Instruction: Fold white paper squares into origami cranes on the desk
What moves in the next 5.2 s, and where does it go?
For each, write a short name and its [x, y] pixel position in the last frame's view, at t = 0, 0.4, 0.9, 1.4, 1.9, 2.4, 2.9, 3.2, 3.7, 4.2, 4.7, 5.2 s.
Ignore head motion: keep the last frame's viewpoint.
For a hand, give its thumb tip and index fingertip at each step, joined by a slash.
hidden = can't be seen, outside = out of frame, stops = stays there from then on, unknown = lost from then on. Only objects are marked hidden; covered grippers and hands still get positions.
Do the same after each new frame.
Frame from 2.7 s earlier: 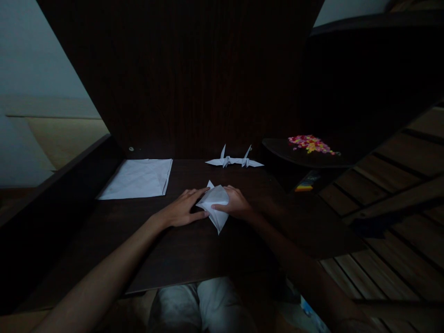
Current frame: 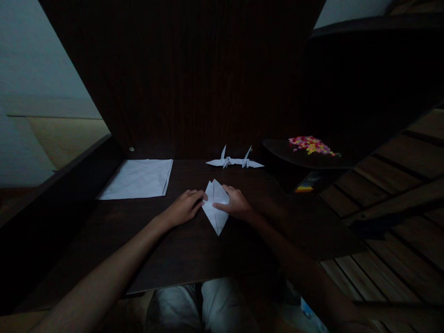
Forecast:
left hand: [204, 203]/[208, 202] [207, 205]/[211, 197] [213, 214]/[211, 199] [210, 213]/[205, 204] [209, 212]/[212, 197] [209, 212]/[213, 191] [209, 216]/[211, 185] [210, 216]/[212, 186] stops
right hand: [214, 205]/[217, 193] [215, 199]/[216, 192] [217, 191]/[216, 190] [218, 198]/[217, 192] [224, 187]/[219, 189] [221, 193]/[216, 192] [219, 197]/[214, 194] stops

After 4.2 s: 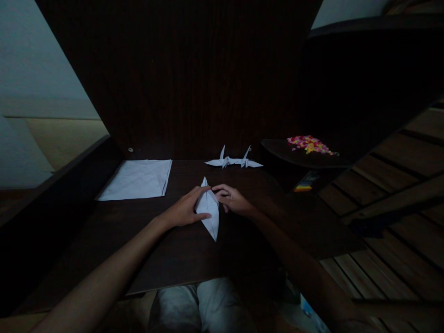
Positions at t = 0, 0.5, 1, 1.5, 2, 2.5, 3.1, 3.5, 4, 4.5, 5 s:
left hand: [210, 216]/[213, 189] [210, 216]/[212, 189] [211, 217]/[211, 189] [210, 217]/[213, 191] [211, 217]/[214, 189] [211, 218]/[211, 184] [211, 218]/[211, 184] [211, 215]/[210, 183] [209, 211]/[209, 192] [207, 205]/[204, 190] [202, 206]/[207, 193]
right hand: [216, 198]/[213, 191] [214, 200]/[213, 191] [215, 198]/[213, 193] [215, 197]/[214, 197] [215, 199]/[214, 194] [214, 203]/[213, 193] [214, 207]/[212, 193] [213, 207]/[211, 196] [212, 209]/[208, 206] [211, 209]/[206, 201] [214, 202]/[209, 196]

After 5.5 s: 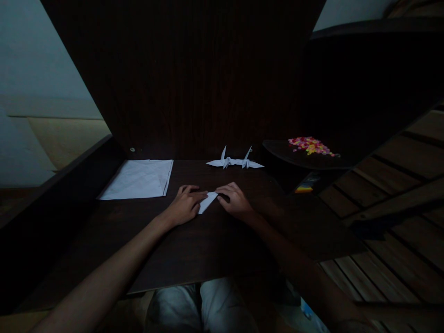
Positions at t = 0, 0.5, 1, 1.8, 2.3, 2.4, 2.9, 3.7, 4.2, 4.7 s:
partly folded white origami paper: [200, 203] [198, 201] [200, 202] [206, 196] [208, 196] [207, 196] [207, 197] [209, 201] [209, 197] [210, 196]
left hand: [198, 204]/[209, 196] [200, 201]/[207, 192] [207, 211]/[208, 191] [204, 207]/[209, 193] [206, 204]/[212, 196] [206, 204]/[211, 197] [205, 209]/[212, 193] [207, 214]/[211, 188] [198, 202]/[210, 189] [204, 196]/[207, 187]
right hand: [218, 197]/[213, 193] [219, 198]/[215, 199] [212, 208]/[205, 198] [220, 198]/[213, 193] [212, 206]/[204, 196] [213, 203]/[205, 194] [211, 207]/[207, 192] [216, 197]/[211, 196] [215, 197]/[211, 198] [218, 193]/[216, 192]

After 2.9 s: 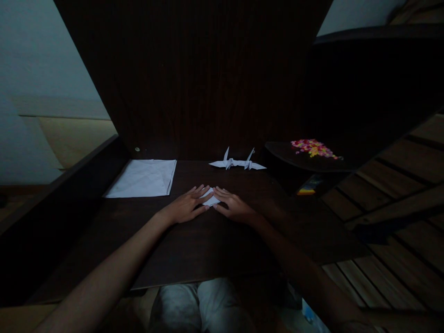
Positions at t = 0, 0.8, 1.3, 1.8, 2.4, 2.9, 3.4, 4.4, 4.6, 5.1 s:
partly folded white origami paper: [210, 197] [211, 201] [212, 197] [213, 196] [212, 198] [213, 206] [212, 206] stops
left hand: [208, 209]/[214, 193] [210, 214]/[214, 188] [201, 201]/[213, 190] [207, 196]/[210, 187] [208, 201]/[211, 190] [208, 209]/[212, 199] [208, 207]/[212, 198] [208, 203]/[209, 198] stops
right hand: [214, 207]/[209, 192] [219, 197]/[214, 196] [218, 197]/[213, 198] [220, 194]/[218, 193] [224, 188]/[223, 190] [220, 203]/[219, 196] [220, 204]/[214, 194] [219, 205]/[215, 202] [218, 209]/[214, 201] [216, 221]/[209, 201]

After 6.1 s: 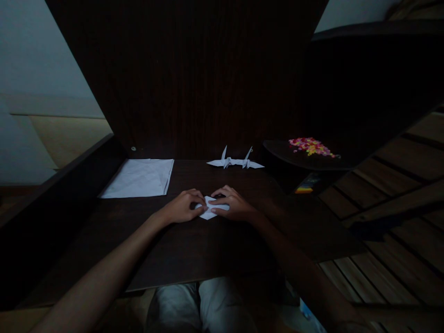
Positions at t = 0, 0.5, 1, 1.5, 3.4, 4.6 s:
partly folded white origami paper: [208, 208] [209, 208] [209, 208] [210, 207] [209, 200] [212, 195]
left hand: [206, 209]/[209, 210] [206, 210]/[208, 213] [206, 218]/[211, 211] [205, 217]/[215, 207] unknown
right hand: [213, 212]/[207, 204] [213, 221]/[206, 205] [214, 215]/[208, 207] [214, 204]/[209, 204] [214, 205]/[209, 202] [215, 195]/[212, 194]

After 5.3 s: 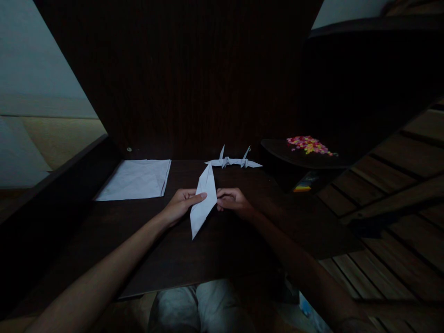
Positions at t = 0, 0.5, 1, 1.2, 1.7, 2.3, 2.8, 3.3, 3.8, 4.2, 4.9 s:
partly folded white origami paper: [205, 199] [207, 203] [207, 209] [208, 212] [208, 214] [207, 204] [207, 200] [209, 198] [208, 198] [209, 199] [209, 201]
left hand: [208, 196]/[211, 199] [212, 201]/[215, 207] [213, 209]/[213, 212] [214, 212]/[212, 217] [214, 215]/[210, 220] [211, 200]/[210, 209] [209, 194]/[205, 206] [206, 195]/[197, 188] [206, 194]/[200, 187] [208, 195]/[201, 191] [208, 196]/[202, 190]
right hand: [217, 203]/[215, 203] [212, 207]/[216, 208] [212, 198]/[217, 205] [213, 198]/[218, 206] [214, 196]/[219, 208] [211, 208]/[215, 204] [211, 201]/[215, 200] [213, 197]/[219, 190] [213, 198]/[218, 189] [213, 197]/[218, 191] [215, 192]/[218, 190]

